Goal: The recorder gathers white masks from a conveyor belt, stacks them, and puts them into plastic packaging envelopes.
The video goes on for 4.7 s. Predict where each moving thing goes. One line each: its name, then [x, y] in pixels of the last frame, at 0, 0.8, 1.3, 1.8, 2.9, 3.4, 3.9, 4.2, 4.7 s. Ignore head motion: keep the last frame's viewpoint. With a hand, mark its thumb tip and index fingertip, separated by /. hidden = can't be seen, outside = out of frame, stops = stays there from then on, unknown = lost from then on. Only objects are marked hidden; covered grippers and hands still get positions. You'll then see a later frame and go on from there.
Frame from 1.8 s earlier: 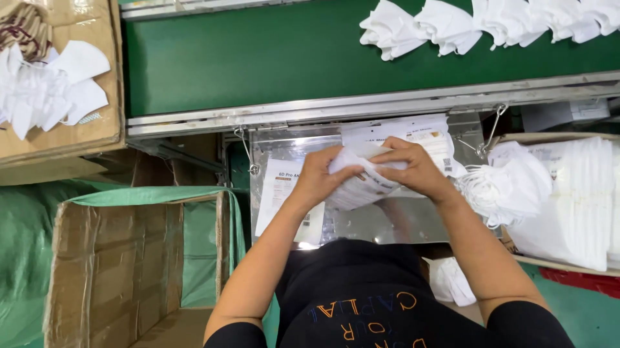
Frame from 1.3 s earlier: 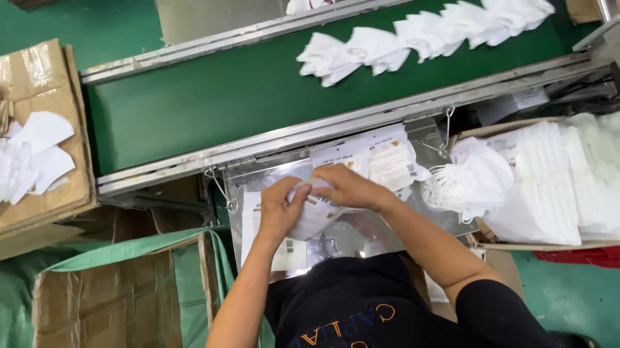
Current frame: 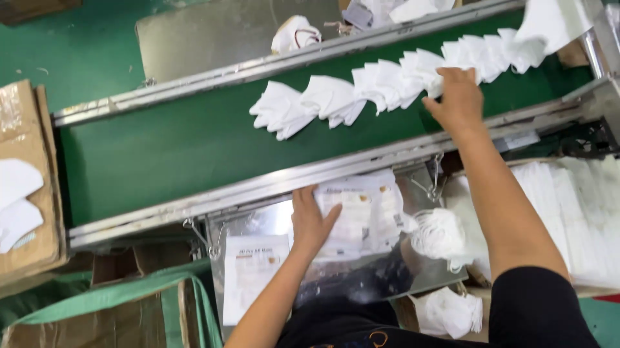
stack of white masks: [349, 94] [311, 99] [315, 104] [304, 123] [300, 73] [269, 136] [278, 171] [283, 164] [252, 228]
printed plastic mask envelope: [256, 276] [256, 276] [256, 276] [256, 276] [256, 276] [256, 276] [256, 276] [255, 260] [246, 265]
left hand: [338, 204]/[313, 186] [292, 120]/[273, 116] [322, 126]/[307, 87] [311, 152]/[298, 102] [235, 149]/[223, 141] [301, 160]/[266, 99] [298, 170]/[283, 130] [259, 230]/[254, 223] [275, 227]/[269, 219]
right hand: [426, 99]/[438, 72] [330, 123]/[327, 94] [335, 127]/[358, 58] [318, 149]/[313, 85] [305, 84]/[312, 75] [294, 141]/[297, 123] [300, 166]/[295, 144] [315, 150]/[315, 129] [282, 219]/[272, 191]

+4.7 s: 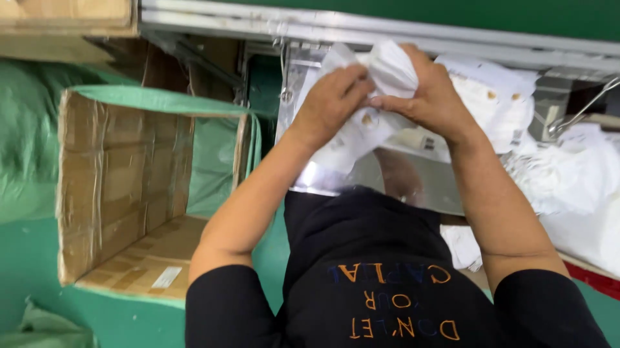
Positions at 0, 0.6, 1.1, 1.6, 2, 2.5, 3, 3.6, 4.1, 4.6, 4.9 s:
pile of filled mask envelopes: [477, 108] [477, 108] [477, 108] [477, 108] [477, 108] [477, 108] [477, 108] [477, 108] [458, 125] [430, 127] outside
stack of white masks: [389, 70] [429, 73] [409, 66] [392, 71] [403, 120] [405, 133] hidden hidden hidden hidden hidden
printed plastic mask envelope: [347, 121] [349, 120] [386, 149] [388, 124] [400, 153] [412, 152] [414, 144] [435, 77] hidden hidden hidden
left hand: [368, 101]/[369, 87] [375, 108]/[374, 95] [404, 128]/[412, 121] [393, 105]/[368, 44] [401, 137]/[389, 103] [418, 133]/[405, 108] [402, 109]/[394, 108] [392, 24]/[390, 34] [409, 102]/[379, 106] [440, 118]/[420, 115] [132, 92]/[141, 84]
right hand: [381, 94]/[385, 52] [452, 73]/[455, 32] [416, 87]/[413, 56] [411, 112]/[395, 70] [418, 149]/[405, 132] [421, 133]/[411, 119] [395, 120]/[403, 107] [542, 123]/[538, 131] [464, 108]/[467, 87] outside outside

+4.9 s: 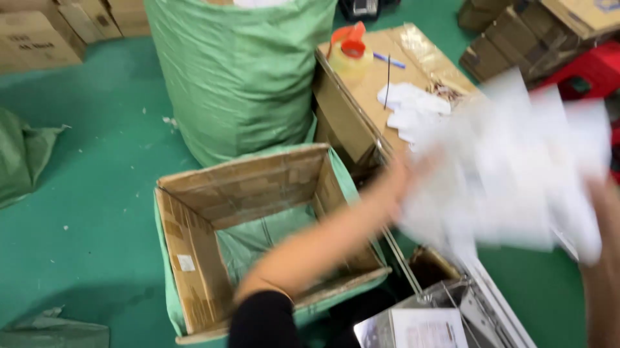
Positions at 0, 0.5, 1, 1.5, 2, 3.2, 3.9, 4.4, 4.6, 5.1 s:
pile of filled mask envelopes: [509, 169] outside outside hidden hidden hidden hidden hidden hidden hidden
left hand: [430, 168]/[414, 163] [231, 5]/[223, 11] [367, 161]/[366, 157] [537, 245]/[512, 233] [544, 297]/[511, 268] [576, 337]/[559, 328] outside [525, 322]/[532, 296] [502, 312]/[505, 295] outside
right hand: [616, 65]/[565, 54] [441, 86]/[454, 49] [463, 330]/[463, 308] outside outside outside outside outside outside outside

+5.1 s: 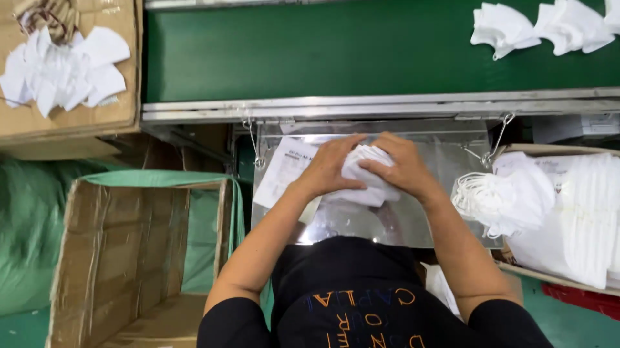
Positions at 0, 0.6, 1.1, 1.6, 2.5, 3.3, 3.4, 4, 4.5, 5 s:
stack of white masks: [366, 174] [364, 181] [397, 164] [371, 163] [374, 122] [368, 175] [367, 169] hidden hidden hidden
printed plastic mask envelope: [289, 174] [289, 174] [320, 182] [367, 193] [365, 166] [361, 197] [369, 184] [377, 180] [370, 188] [419, 163]
stack of white masks: [544, 27] [544, 27] [544, 27] [544, 27] [544, 27] [544, 27] [544, 27] [544, 27] [544, 27] [465, 33]
left hand: [363, 188]/[364, 138] [357, 190]/[354, 157] [312, 175]/[321, 167] [350, 189]/[354, 180] [374, 170]/[375, 165] [367, 190]/[357, 167] [365, 178]/[356, 158] [361, 155]/[360, 152] [362, 159]/[359, 157] [393, 158]/[384, 140]
right hand: [362, 166]/[367, 153] [370, 195]/[368, 169] [393, 160]/[394, 148] [376, 172]/[379, 150] [371, 147]/[371, 121] [382, 193]/[376, 185] [379, 190]/[375, 182] [391, 164]/[383, 151] [385, 191]/[380, 186] [543, 50]/[558, 24]

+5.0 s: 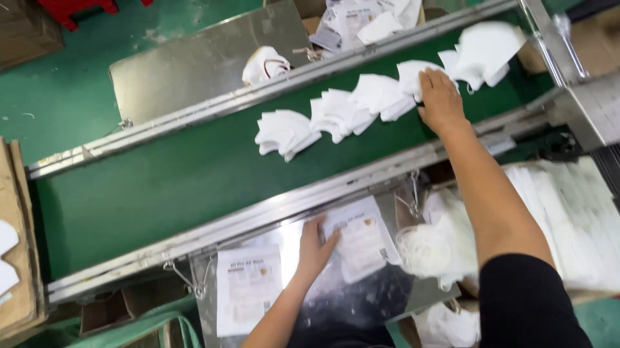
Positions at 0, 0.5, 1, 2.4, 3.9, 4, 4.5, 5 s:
stack of white masks: [354, 106] [322, 110] [289, 129] [274, 209] [273, 323] [274, 329] [266, 330] [278, 283]
left hand: [337, 234]/[323, 218] [289, 138]/[255, 140] [274, 120]/[291, 138] [209, 215]/[203, 201] [305, 304]/[289, 259] [298, 298]/[295, 263] [292, 302]/[285, 270] [241, 268]/[240, 260]
right hand: [421, 104]/[422, 82] [377, 111]/[379, 97] [305, 157]/[307, 125] [299, 175]/[297, 169] [300, 299]/[298, 257] [298, 311]/[293, 266] [299, 307]/[292, 268] [323, 238]/[315, 225]

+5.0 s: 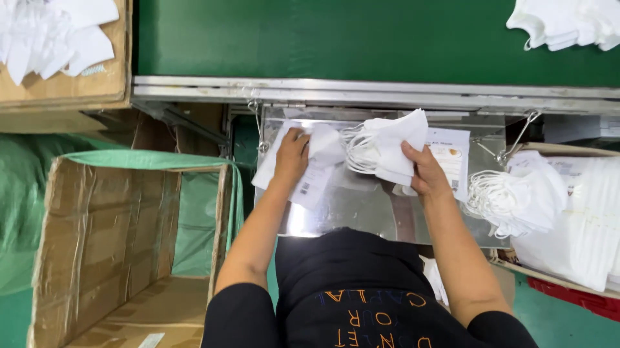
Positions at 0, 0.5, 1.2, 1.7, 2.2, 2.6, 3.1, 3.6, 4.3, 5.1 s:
stack of white masks: [390, 147] [376, 178] [363, 163] [393, 143] [373, 150] [386, 132] [397, 168] [376, 103] [367, 109] [374, 125]
printed plastic mask envelope: [315, 164] [342, 153] [304, 152] [318, 169] [351, 188] [363, 181] [329, 164] [357, 163] [344, 162] [348, 164]
left hand: [308, 145]/[310, 136] [347, 143]/[341, 137] [349, 172]/[356, 147] [313, 144]/[314, 138] [346, 174]/[347, 167] [356, 157]/[359, 155] [350, 155]/[351, 148] [372, 163]/[374, 158] [367, 152]/[368, 145] [361, 152]/[346, 105]
right hand: [405, 147]/[396, 135] [390, 168]/[386, 145] [354, 189]/[370, 147] [404, 146]/[404, 126] [373, 159]/[374, 127] [380, 151]/[381, 122] [407, 160]/[398, 135] [378, 125]/[375, 100] [383, 142]/[374, 116] [387, 149]/[373, 129]

